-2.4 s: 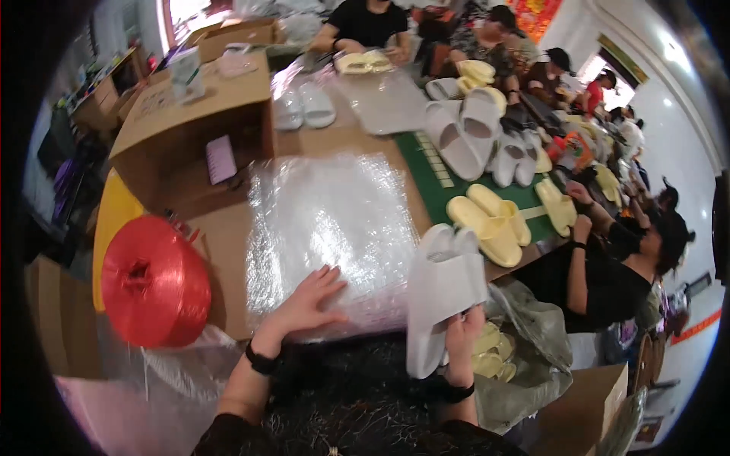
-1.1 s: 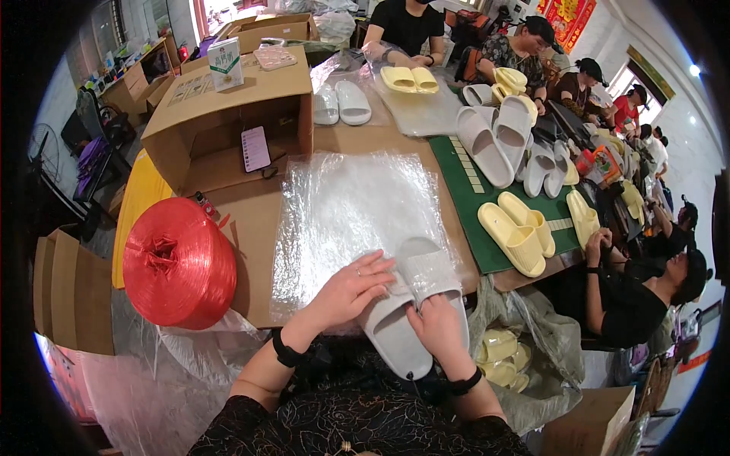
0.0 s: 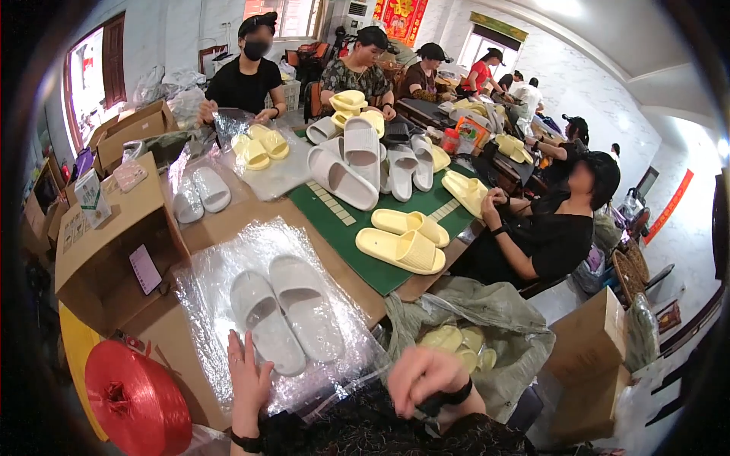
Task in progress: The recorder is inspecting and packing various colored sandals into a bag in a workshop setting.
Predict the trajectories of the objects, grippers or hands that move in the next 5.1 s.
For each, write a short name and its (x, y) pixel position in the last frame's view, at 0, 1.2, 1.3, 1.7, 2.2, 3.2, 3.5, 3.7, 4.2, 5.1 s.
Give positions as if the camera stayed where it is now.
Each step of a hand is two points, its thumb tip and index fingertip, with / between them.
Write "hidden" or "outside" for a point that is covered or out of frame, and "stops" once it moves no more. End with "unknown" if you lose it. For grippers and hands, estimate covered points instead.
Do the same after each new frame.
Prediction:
pair of light grey sandals: (286, 313) (491, 365) (478, 368) hidden hidden hidden hidden hidden hidden hidden
pair of yellow sandals: (403, 241) (403, 241) (403, 241) (403, 241) (403, 241) (291, 291) (274, 305) (276, 301) (273, 285) (357, 367)
clear plastic bag: (285, 319) (494, 371) (481, 374) hidden hidden hidden hidden hidden hidden hidden
left hand: (271, 364)/(246, 334) (279, 366)/(248, 335) (278, 366)/(247, 336) (280, 364)/(247, 335) (278, 366)/(247, 338) (281, 360)/(250, 336) (281, 361)/(248, 338) (282, 360)/(247, 336) (283, 359)/(249, 335) (275, 333)/(271, 319)
right hand: (417, 403)/(399, 407) (495, 351)/(504, 355) (481, 355)/(490, 357) (444, 304)/(448, 304) (437, 274)/(442, 267) (315, 284)/(300, 283) (295, 307)/(297, 293) (291, 324)/(299, 298) (268, 280)/(278, 278) (375, 363)/(364, 349)

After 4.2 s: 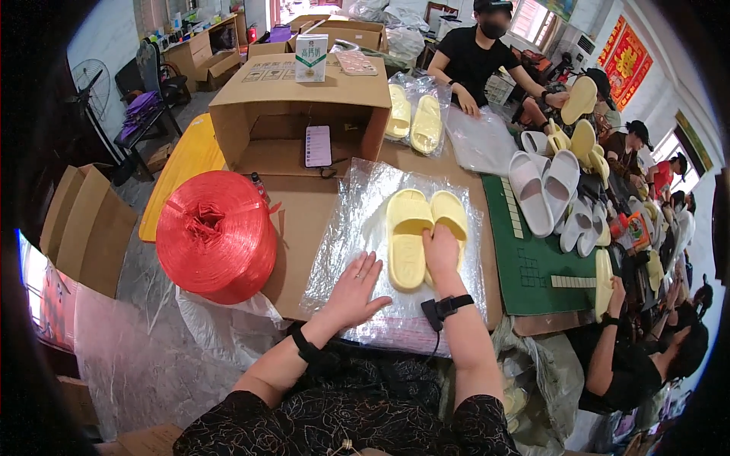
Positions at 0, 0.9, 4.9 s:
pair of yellow sandals: (425, 236) (456, 351) (410, 251)
left hand: (389, 300)/(376, 260) (404, 275)/(408, 262) (411, 298)/(423, 270)
right hand: (424, 230)/(433, 234) (464, 359)/(465, 342) (399, 357)/(399, 334)

